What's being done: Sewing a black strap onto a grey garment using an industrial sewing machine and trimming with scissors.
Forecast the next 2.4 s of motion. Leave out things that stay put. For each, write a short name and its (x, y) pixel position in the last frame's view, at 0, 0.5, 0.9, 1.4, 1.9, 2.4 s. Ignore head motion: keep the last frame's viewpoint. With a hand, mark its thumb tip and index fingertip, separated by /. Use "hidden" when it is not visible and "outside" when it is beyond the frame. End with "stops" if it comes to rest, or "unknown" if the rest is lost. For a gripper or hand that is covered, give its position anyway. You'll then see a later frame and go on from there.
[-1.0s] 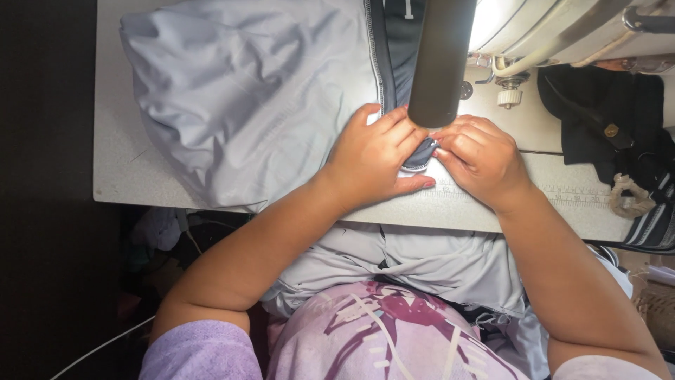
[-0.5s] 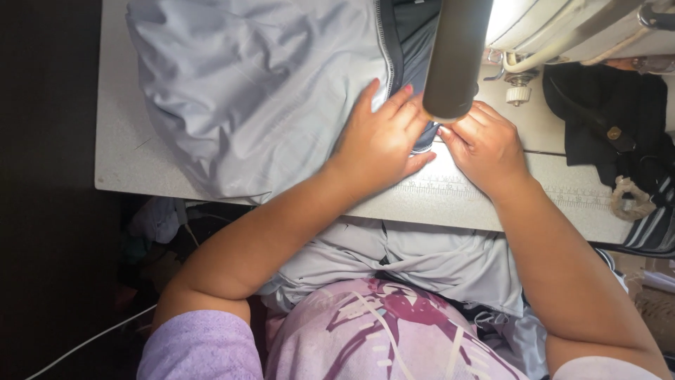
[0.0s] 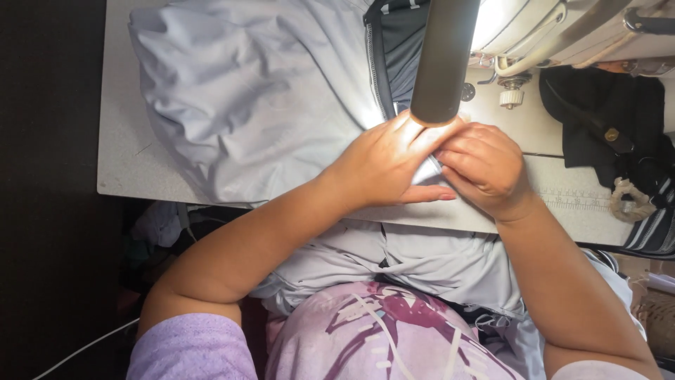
left hand: (458, 198)/(451, 131) (437, 192)/(426, 127) (435, 178)/(420, 113) (457, 222)/(451, 204) (418, 227)/(428, 158) (426, 197)/(428, 131)
right hand: (434, 164)/(440, 159) (426, 148)/(439, 149) (432, 134)/(440, 133) (448, 156)/(437, 148) (432, 186)/(436, 185) (433, 149)/(436, 154)

